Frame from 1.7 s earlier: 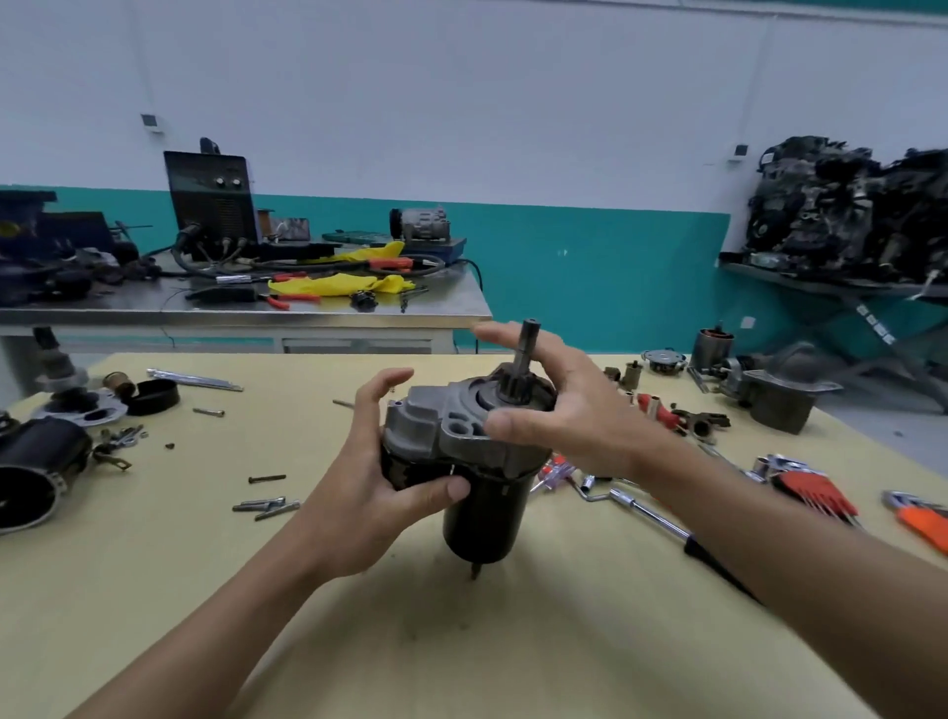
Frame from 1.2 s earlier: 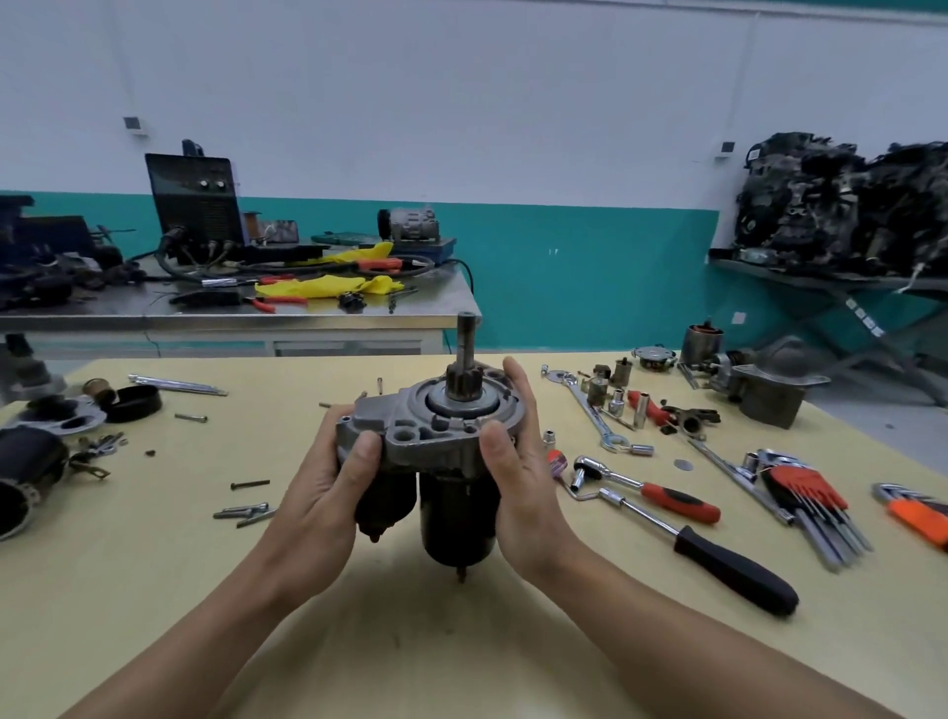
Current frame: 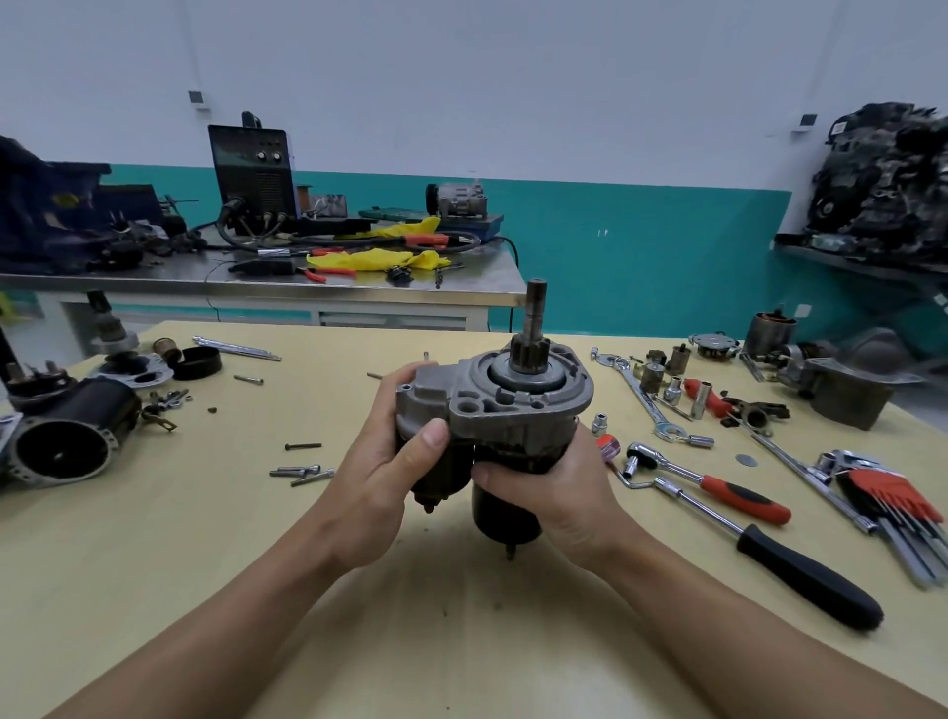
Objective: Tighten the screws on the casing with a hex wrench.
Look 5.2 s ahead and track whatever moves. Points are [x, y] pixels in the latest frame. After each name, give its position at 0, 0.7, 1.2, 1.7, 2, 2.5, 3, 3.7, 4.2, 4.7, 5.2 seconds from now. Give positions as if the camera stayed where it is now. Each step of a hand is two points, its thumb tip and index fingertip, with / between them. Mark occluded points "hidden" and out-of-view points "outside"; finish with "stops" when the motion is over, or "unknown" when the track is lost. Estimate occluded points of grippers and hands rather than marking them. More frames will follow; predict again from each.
left hand: [447, 422]/[445, 367] [287, 466]/[329, 464] [292, 462]/[303, 462] [532, 350]/[571, 319] [521, 370]/[549, 364] [510, 357]/[527, 380] [531, 361]/[548, 371] [504, 384]/[529, 377] [575, 275]/[575, 275] [646, 334]/[634, 328] [617, 351]/[586, 366]

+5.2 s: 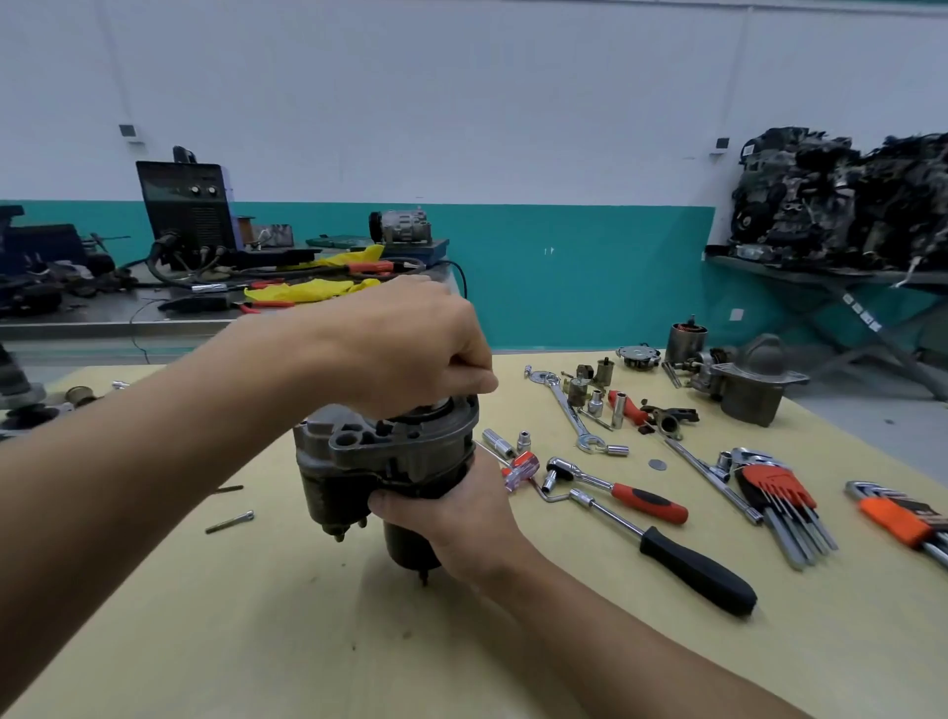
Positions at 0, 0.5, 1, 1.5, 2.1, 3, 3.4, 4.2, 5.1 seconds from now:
starter motor with grey casing: [397, 460] [395, 459] [423, 454] [420, 457] [432, 457] [431, 454] [453, 467] [459, 455] [461, 450]
silver screw: [230, 522] [230, 522] [230, 522] [230, 522] [230, 522] [230, 522] [274, 486] [405, 377] hidden
left hand: [497, 378]/[478, 393] [472, 354]/[474, 303] [459, 490]/[454, 390] [459, 502]/[449, 358] [463, 479]/[456, 409] [438, 492]/[409, 407] [304, 474]/[290, 453] [414, 373]/[431, 345] [382, 422]/[426, 376]
right hand: [378, 498]/[384, 444] [380, 501]/[383, 440] [382, 489]/[392, 421] [377, 490]/[385, 423] [387, 493]/[396, 429] [397, 547]/[406, 447] [423, 507]/[409, 466] [412, 504]/[403, 480] [419, 499]/[409, 477]

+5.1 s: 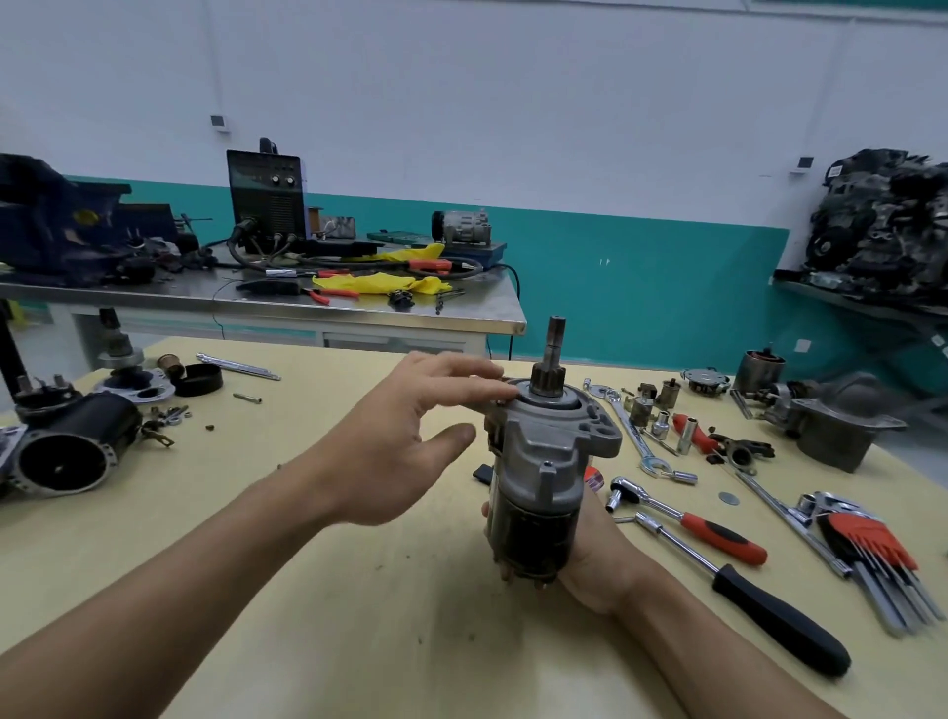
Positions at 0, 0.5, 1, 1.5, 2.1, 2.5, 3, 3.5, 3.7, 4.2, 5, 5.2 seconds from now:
starter motor with grey casing: [544, 460] [541, 460] [541, 463] [540, 462] [538, 464] [543, 475] [538, 476] [545, 460] [543, 446] [519, 448] [470, 447] [468, 447]
thin black screw: [293, 466] [293, 466] [293, 466] [304, 469] [312, 471] [556, 464] [548, 468] hidden hidden hidden [391, 405] [388, 406]
silver L-shaped hex wrench: [624, 519] [624, 519] [624, 519] [624, 519] [624, 519] [624, 519] [624, 519] [624, 519] [624, 519] [624, 519] [624, 519] [595, 503]
left hand: [467, 422]/[518, 381] [489, 445]/[511, 378] [490, 439]/[502, 375] [372, 420]/[402, 357] [306, 464]/[304, 477] [562, 442]/[568, 456] [563, 447]/[558, 459] [585, 503]/[590, 393] [587, 521]/[521, 385] [521, 466]/[490, 415] [453, 459]/[448, 450] [451, 459]/[447, 444]
right hand: [500, 503]/[487, 480] [498, 502]/[489, 491] [503, 497]/[484, 482] [501, 515]/[483, 497] [501, 511]/[483, 487] [495, 509]/[491, 484] [496, 518]/[490, 484] [497, 505]/[491, 469] [496, 503]/[490, 464] [466, 516]/[509, 461] [620, 494]/[627, 500] [614, 506]/[623, 504]

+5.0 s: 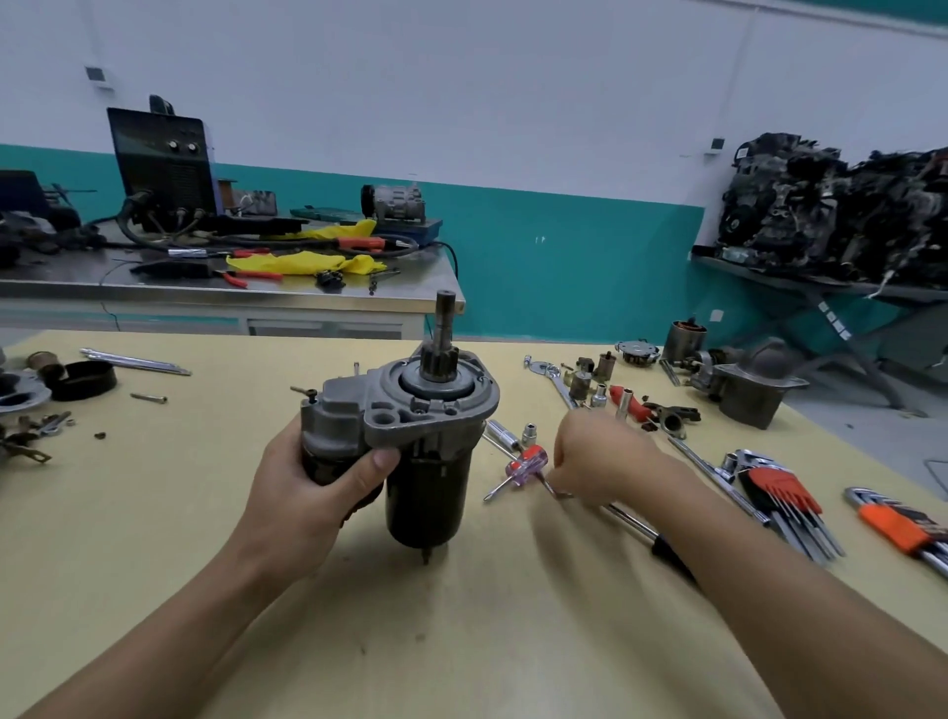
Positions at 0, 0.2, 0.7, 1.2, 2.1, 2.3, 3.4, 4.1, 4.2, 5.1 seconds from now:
thin black screw: [313, 397] [307, 399] [305, 399] [303, 398] [305, 394] [305, 395] [306, 394] [301, 394] [300, 390] [321, 380]
silver L-shaped hex wrench: [551, 488] [541, 484] [505, 532] [554, 333] [406, 312] [415, 312] hidden [484, 503] stops
left hand: [388, 452]/[383, 442] [386, 453]/[382, 436] [394, 449]/[386, 425] [399, 441]/[390, 428] [396, 437]/[394, 409] [393, 436]/[394, 411] [397, 440]/[392, 421] [389, 438]/[392, 424] [389, 437]/[388, 427] [392, 436]/[371, 440]
right hand: [563, 469]/[571, 474] [558, 482]/[567, 479] [536, 512]/[521, 518] [555, 348]/[551, 358] [419, 330]/[402, 339] [426, 327]/[409, 335] [504, 427]/[505, 441] [494, 438]/[500, 458] [507, 410]/[508, 430] [757, 442]/[769, 447]

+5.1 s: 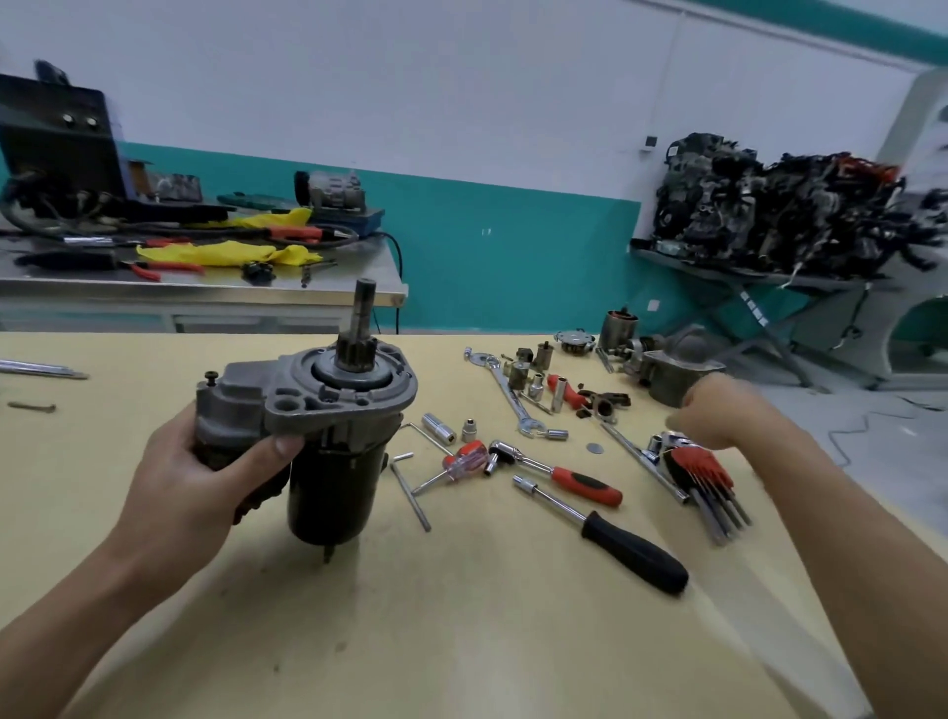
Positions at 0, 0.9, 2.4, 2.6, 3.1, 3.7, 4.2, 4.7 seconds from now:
hex key set in red holder: [702, 476] [611, 472] [644, 500] stops
long chrome socket extension bar: [641, 458] [641, 458] [583, 414] [584, 376] [561, 426] [554, 447] [473, 425] [442, 476]
left hand: [305, 436]/[282, 442] [291, 434]/[278, 432] [267, 436]/[273, 430] [264, 427]/[273, 439] [273, 429]/[271, 441] [296, 437]/[285, 427] [290, 435]/[288, 418] [304, 435]/[287, 416]
right hand: [678, 423]/[689, 428] [596, 478]/[602, 453] [589, 408]/[601, 417] [607, 386]/[605, 397] [559, 453]/[592, 445] [576, 463]/[593, 468] [477, 448]/[473, 468] [447, 479]/[442, 496]

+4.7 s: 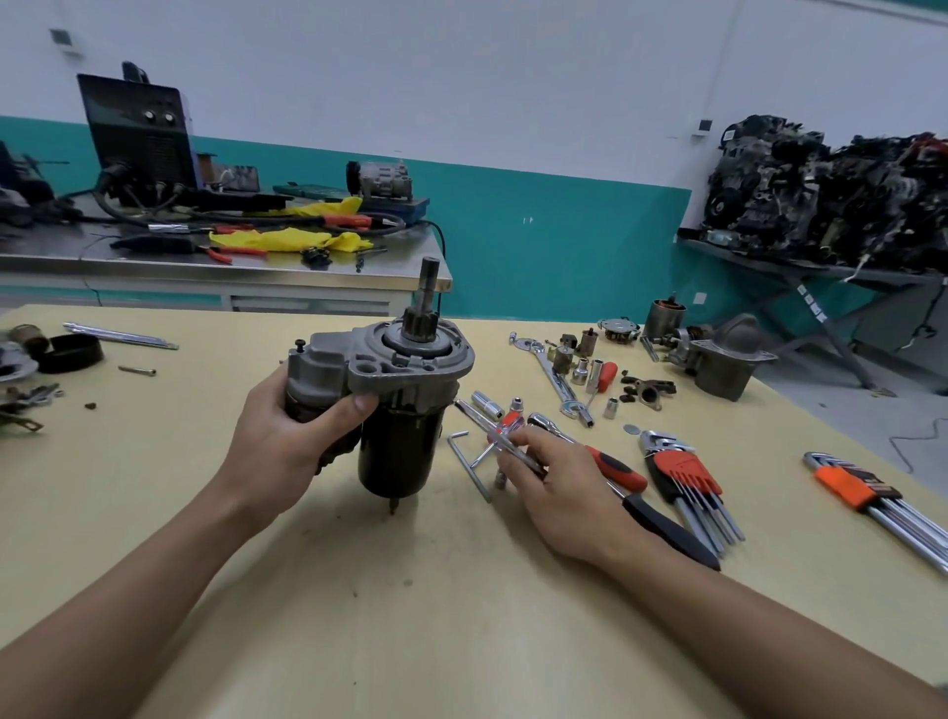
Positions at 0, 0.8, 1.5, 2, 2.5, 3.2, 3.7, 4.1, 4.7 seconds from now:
starter motor with grey casing: [385, 391] [381, 393] [390, 406] [391, 392] [397, 390] [403, 394] [400, 394] [417, 391] [402, 401]
thin black screw: [299, 347] [290, 349] [282, 351] [277, 348] [286, 340] [300, 338] [297, 339] hidden hidden
long chrome socket extension bar: [501, 440] [479, 376] [470, 371] [529, 406] [560, 277] [524, 284] [521, 283] [588, 281] [514, 387]
left hand: [382, 397]/[366, 380] [371, 404]/[339, 325] [480, 219]/[471, 214] [514, 212]/[470, 246] [527, 237]/[494, 264] [486, 227]/[506, 237] [488, 223]/[499, 253] [503, 195]/[513, 225] [482, 396]/[460, 255]
right hand: [500, 448]/[495, 463] [427, 341]/[431, 322] [404, 339]/[408, 321] [480, 449]/[503, 439] [498, 293]/[499, 310] [527, 284]/[513, 337] [516, 284]/[528, 325] [565, 243]/[557, 184] [446, 343]/[464, 313]

